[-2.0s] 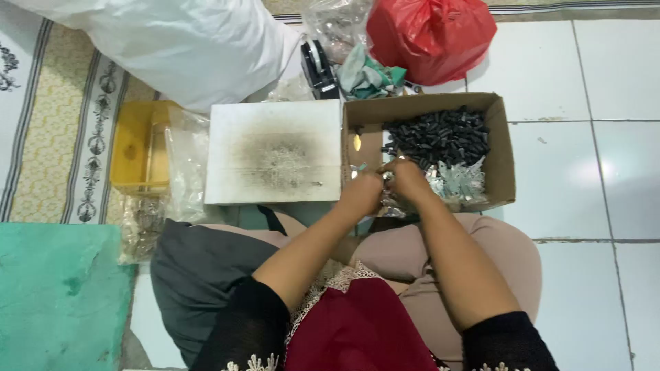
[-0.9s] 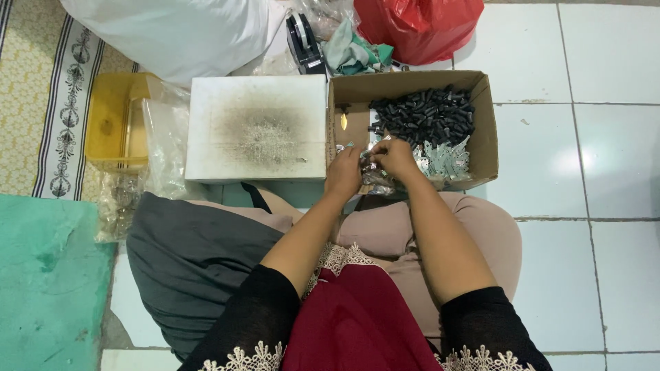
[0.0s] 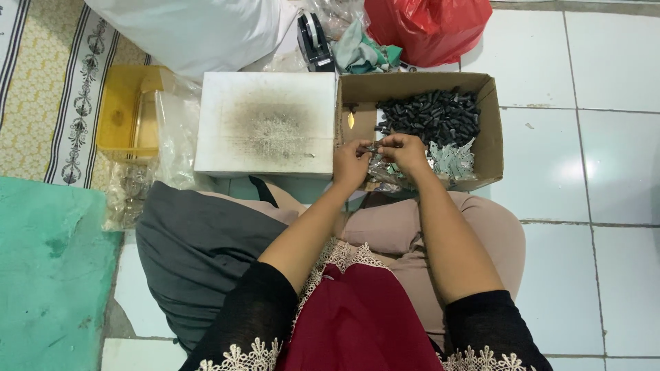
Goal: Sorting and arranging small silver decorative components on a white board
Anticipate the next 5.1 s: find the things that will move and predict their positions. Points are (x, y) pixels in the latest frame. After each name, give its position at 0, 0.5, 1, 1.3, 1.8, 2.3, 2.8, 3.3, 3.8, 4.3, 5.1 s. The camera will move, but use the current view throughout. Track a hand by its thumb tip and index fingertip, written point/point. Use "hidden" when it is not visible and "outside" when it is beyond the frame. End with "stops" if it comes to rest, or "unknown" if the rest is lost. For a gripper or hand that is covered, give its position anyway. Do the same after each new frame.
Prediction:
bunch of small silver pieces: (372, 148) (371, 145) (342, 137) (292, 134) (282, 137) stops
left hand: (371, 154)/(370, 144) (371, 151)/(370, 138) (339, 138)/(338, 124) (285, 136)/(283, 124) (270, 133)/(263, 119) (370, 171)/(375, 163) (366, 165)/(361, 156) (357, 165)/(360, 163) (360, 171)/(360, 166) (358, 170)/(360, 166) (360, 167)/(363, 162)
right hand: (378, 149)/(381, 142) (377, 147)/(382, 138) (345, 135)/(352, 127) (296, 132)/(303, 123) (294, 134)/(293, 123) (384, 153)/(380, 150) (383, 157)/(379, 156) (415, 151)/(416, 152) (379, 165)/(375, 159) (378, 161)/(376, 153) (372, 168)/(367, 157)

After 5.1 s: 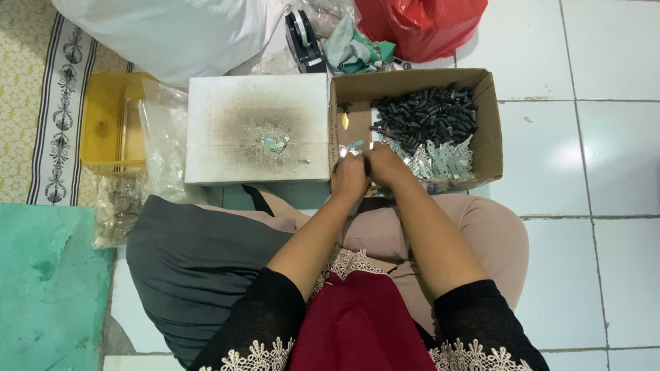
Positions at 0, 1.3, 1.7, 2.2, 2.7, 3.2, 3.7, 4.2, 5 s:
bunch of small silver pieces: hidden (365, 152) (346, 150) (286, 149) (278, 145) stops
left hand: (358, 171)/(360, 165) (360, 154)/(363, 140) (340, 154)/(342, 139) (281, 151)/(280, 141) (265, 141)/(263, 127) (272, 143)/(272, 129) (349, 168)/(359, 159) (356, 167)/(354, 164) (357, 163)/(360, 163)
right hand: (370, 171)/(364, 159) (370, 153)/(375, 142) (350, 151)/(355, 137) (283, 141)/(288, 128) (294, 143)/(290, 134) (295, 144)/(299, 137) (394, 155)/(391, 149) (372, 174)/(366, 156) (369, 165)/(370, 158)

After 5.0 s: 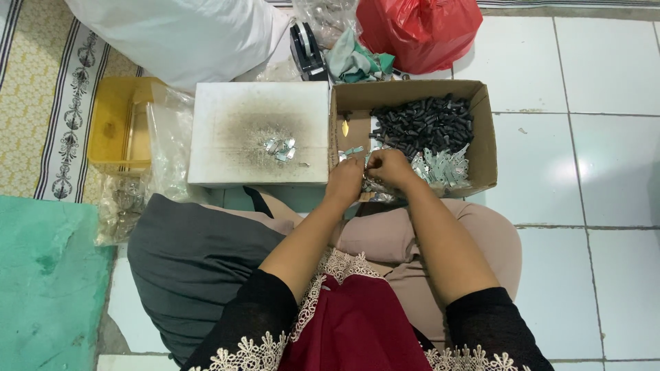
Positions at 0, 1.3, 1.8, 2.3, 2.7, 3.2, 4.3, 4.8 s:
bunch of small silver pieces: (366, 170) (283, 148) (273, 140) stops
left hand: (356, 169)/(359, 169) (284, 156)/(280, 144) (257, 142)/(256, 127) (314, 165)/(321, 156) (359, 177)/(359, 175) (354, 173)/(353, 175) (358, 162)/(359, 149) (339, 165)/(341, 155)
right hand: (369, 172)/(369, 165) (286, 154)/(292, 146) (285, 140)/(280, 131) (376, 154)/(374, 146) (363, 178)/(357, 164) (363, 181)/(361, 172) (363, 157)/(365, 150) (353, 161)/(355, 156)

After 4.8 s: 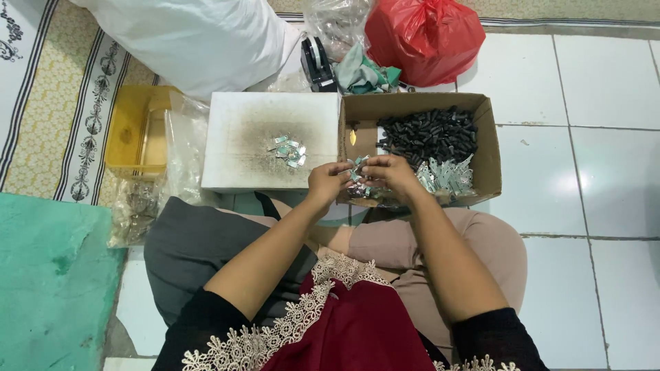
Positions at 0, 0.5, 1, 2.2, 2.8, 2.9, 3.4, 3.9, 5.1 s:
bunch of small silver pieces: (357, 169) (310, 158) (284, 144) (284, 151) (284, 151) (284, 151) (284, 151) (284, 151) hidden
bunch of small silver pieces: hidden hidden hidden hidden hidden hidden (376, 172) (375, 166) (291, 139)
left hand: (349, 174)/(350, 165) (301, 164)/(301, 153) (274, 146)/(273, 133) (367, 190)/(361, 178) (362, 190)/(362, 194) (361, 189)/(362, 193) (367, 171)/(366, 166) (373, 168)/(372, 167) (280, 141)/(280, 136)
right hand: (362, 170)/(364, 166) (309, 158)/(311, 154) (288, 146)/(280, 137) (376, 182)/(372, 176) (374, 188)/(370, 182) (372, 190)/(370, 184) (378, 175)/(380, 170) (379, 164)/(383, 158) (291, 135)/(295, 126)

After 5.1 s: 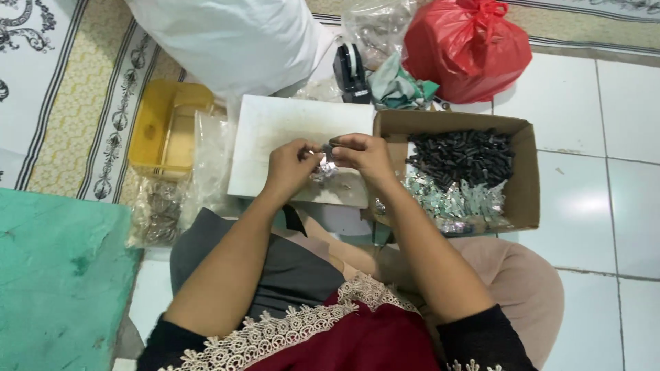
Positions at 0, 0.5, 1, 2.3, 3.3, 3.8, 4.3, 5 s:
bunch of small silver pieces: (326, 153) (309, 154) (311, 158) (311, 158) (311, 158) (311, 158) (311, 158) hidden
bunch of small silver pieces: hidden hidden hidden hidden (404, 182) (404, 181) (407, 177) (321, 149)
left hand: (319, 158)/(319, 151) (295, 148)/(293, 144) (352, 181)/(359, 172) (391, 207)/(390, 209) (406, 186)/(407, 175) (402, 174)/(405, 169) (403, 179)/(402, 164) (315, 155)/(315, 139)
right hand: (331, 152)/(335, 142) (316, 151)/(313, 139) (416, 183)/(413, 171) (405, 204)/(402, 199) (410, 185)/(413, 180) (413, 179)/(411, 178) (413, 181)/(414, 177) (322, 156)/(325, 147)

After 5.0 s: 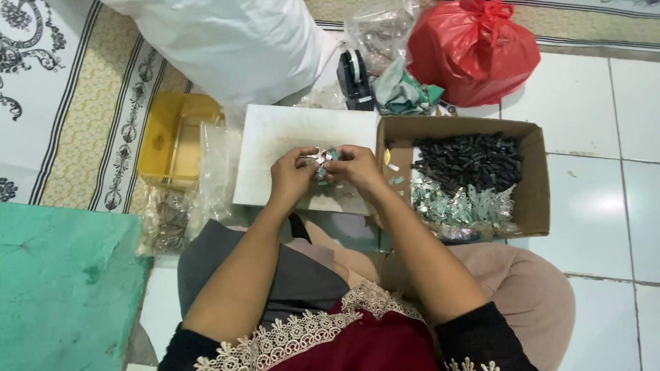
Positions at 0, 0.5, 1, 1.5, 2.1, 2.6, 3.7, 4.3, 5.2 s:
bunch of small silver pieces: (324, 158) (310, 159) (315, 168) (315, 168) (315, 168) (315, 168) (315, 168) hidden hidden
bunch of small silver pieces: hidden hidden hidden hidden hidden hidden (406, 189) (315, 159) (306, 163)
left hand: (317, 166)/(317, 149) (298, 149)/(300, 137) (367, 191)/(376, 182) (395, 209)/(397, 207) (396, 213)/(394, 218) (396, 211)/(395, 216) (401, 186)/(401, 184) (312, 165)/(310, 158) (331, 174)/(337, 161)
right hand: (324, 165)/(327, 157) (313, 161)/(312, 151) (397, 200)/(397, 188) (408, 207)/(406, 200) (401, 210)/(404, 214) (401, 212)/(400, 212) (408, 190)/(411, 186) (319, 168)/(323, 161) (421, 198)/(416, 188)

